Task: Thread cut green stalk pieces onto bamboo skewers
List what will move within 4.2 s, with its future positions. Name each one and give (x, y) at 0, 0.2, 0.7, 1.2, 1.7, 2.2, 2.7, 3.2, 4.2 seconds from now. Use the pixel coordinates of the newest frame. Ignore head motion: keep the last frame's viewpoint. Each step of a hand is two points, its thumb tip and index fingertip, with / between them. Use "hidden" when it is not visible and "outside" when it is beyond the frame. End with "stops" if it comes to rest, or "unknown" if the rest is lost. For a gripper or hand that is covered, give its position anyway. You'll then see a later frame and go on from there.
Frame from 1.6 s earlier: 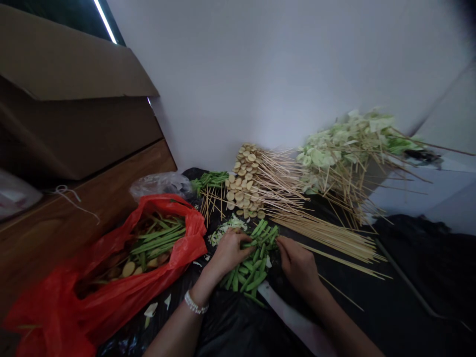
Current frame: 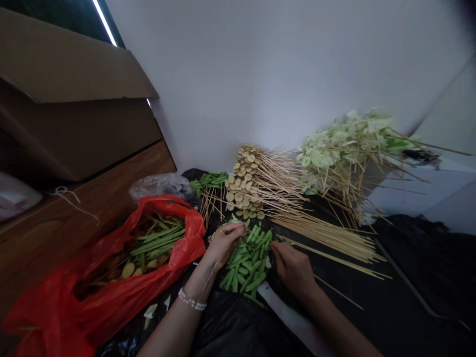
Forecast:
bamboo skewer with green stalk pieces: (270, 244) (270, 244) (270, 245) (269, 245) (268, 244) (280, 238) (269, 243) (264, 241) (265, 242)
cut green stalk piece: (248, 227) (248, 227) (246, 228) (247, 229) (250, 231) (262, 221) (251, 229) hidden hidden
left hand: (246, 229)/(246, 225) (246, 230)/(246, 225) (246, 229)/(244, 225) (246, 230)/(245, 225) (250, 232)/(248, 228) (252, 237)/(252, 243) (261, 245)/(260, 236) (252, 234)/(249, 224) (252, 231)/(255, 232)
right hand: (275, 250)/(268, 247) (275, 250)/(268, 247) (274, 252)/(267, 247) (274, 251)/(267, 247) (274, 251)/(266, 247) (283, 243)/(276, 239) (274, 249)/(268, 245) (273, 251)/(265, 244) (273, 250)/(268, 257)

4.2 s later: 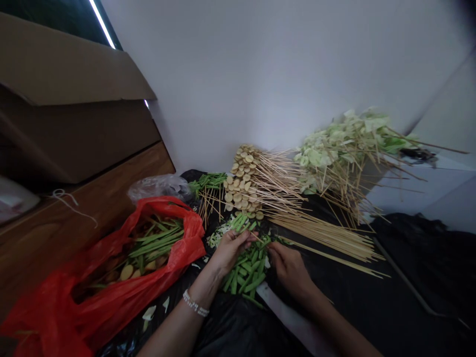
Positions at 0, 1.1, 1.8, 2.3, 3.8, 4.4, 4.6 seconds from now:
left hand: (251, 232)/(253, 233) (254, 236)/(255, 233) (243, 225)/(244, 224) (245, 228)/(246, 228) (246, 227)/(249, 228) (260, 247)/(259, 238) (259, 247)/(256, 239)
right hand: (272, 250)/(267, 257) (269, 250)/(269, 262) (274, 250)/(267, 249) (274, 252)/(265, 246) (273, 252)/(266, 254) (270, 253)/(262, 250) (268, 252)/(265, 261)

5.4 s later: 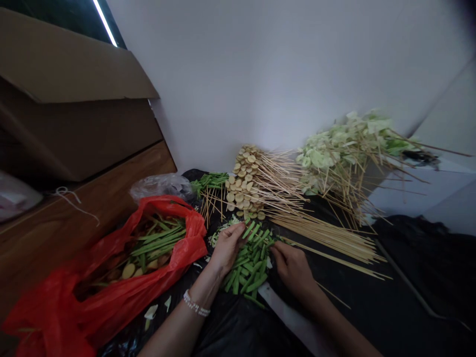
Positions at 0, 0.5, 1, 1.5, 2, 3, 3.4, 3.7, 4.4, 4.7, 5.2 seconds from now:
bamboo skewer with green stalk pieces: (269, 246) (270, 245) (269, 245) (272, 246) (285, 237) (273, 243) (271, 245) (270, 246) (269, 247) (274, 243) (278, 240)
cut green stalk piece: hidden hidden hidden hidden (245, 237) (240, 226) (241, 229) (242, 229) (242, 230) (245, 230) (255, 224)
left hand: (247, 226)/(248, 223) (249, 227)/(250, 227) (252, 230)/(254, 229) (253, 230)/(254, 228) (244, 237)/(240, 243) (241, 227)/(240, 221) (240, 227)/(238, 223) (242, 227)/(239, 223) (241, 228)/(239, 225) (241, 226)/(241, 227) (250, 242)/(252, 234)
right hand: (273, 248)/(274, 261) (273, 249)/(273, 259) (271, 247)/(277, 262) (277, 249)/(275, 256) (285, 240)/(283, 243) (276, 248)/(271, 250) (274, 250)/(269, 253) (274, 250)/(268, 252) (273, 251)/(267, 253) (276, 247)/(271, 245) (280, 245)/(274, 242)

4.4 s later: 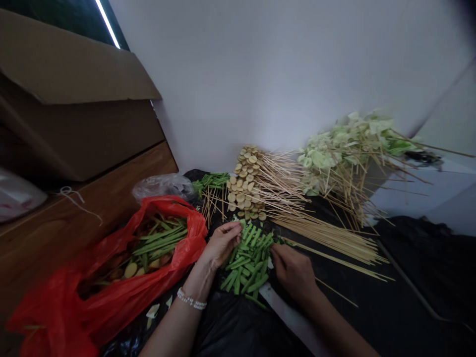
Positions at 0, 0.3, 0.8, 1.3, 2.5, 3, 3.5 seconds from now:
bamboo skewer with green stalk pieces: (270, 247) (275, 243) (279, 240) (278, 241) (272, 246) (270, 246) (262, 240)
cut green stalk piece: (243, 230) (246, 230) (256, 224) (255, 225) hidden hidden hidden
cut green stalk piece: hidden hidden (247, 238) (246, 229) (245, 231) (247, 231) (232, 222)
left hand: (242, 228)/(241, 226) (242, 226)/(242, 227) (251, 242)/(253, 234) (248, 233)/(248, 227) (245, 230)/(243, 226) (248, 232)/(246, 228) (231, 218)/(232, 220)
right hand: (274, 251)/(269, 253) (278, 247)/(272, 246) (281, 245)/(275, 243) (281, 247)/(275, 244) (276, 251)/(270, 252) (275, 251)/(269, 252) (286, 257)/(275, 254)

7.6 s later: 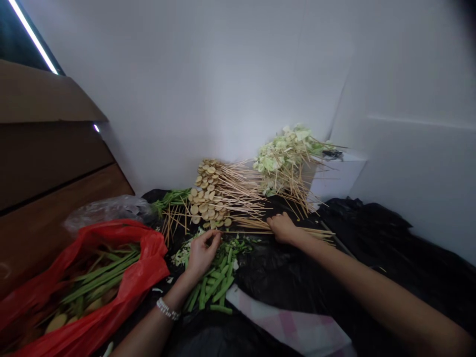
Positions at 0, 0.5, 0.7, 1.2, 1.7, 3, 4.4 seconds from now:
bundle of bare bamboo skewers: (281, 227) (285, 230) (287, 225) (314, 191) (294, 188) (292, 236) (292, 236)
left hand: (220, 235)/(222, 236) (221, 236)/(222, 236) (220, 235)/(222, 235) (220, 235)/(221, 235) (220, 235)/(222, 235) (217, 227)/(219, 231) (212, 264)/(210, 261)
right hand: (277, 233)/(271, 226) (281, 230)/(276, 228) (289, 228)/(286, 225) (295, 193)/(299, 200) (286, 205)/(288, 207) (229, 256)/(231, 252) (265, 233)/(266, 238)

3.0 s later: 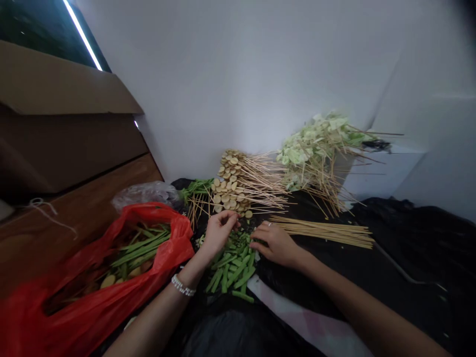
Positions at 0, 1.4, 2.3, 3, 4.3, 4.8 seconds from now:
single bamboo skewer: hidden hidden hidden (299, 242) (303, 254) (302, 261)
cut green stalk piece: hidden (231, 245) (239, 225) (238, 223) (239, 226) (239, 227)
left hand: (239, 215)/(241, 218) (233, 250)/(230, 247) (240, 230)/(240, 227) (239, 228)/(238, 227) (239, 231)/(236, 231) (237, 233)/(237, 236)
right hand: (250, 244)/(252, 241) (287, 226)/(288, 232) (276, 227)/(276, 230) (268, 232)/(260, 227) (265, 241)/(256, 234) (264, 245)/(256, 242)

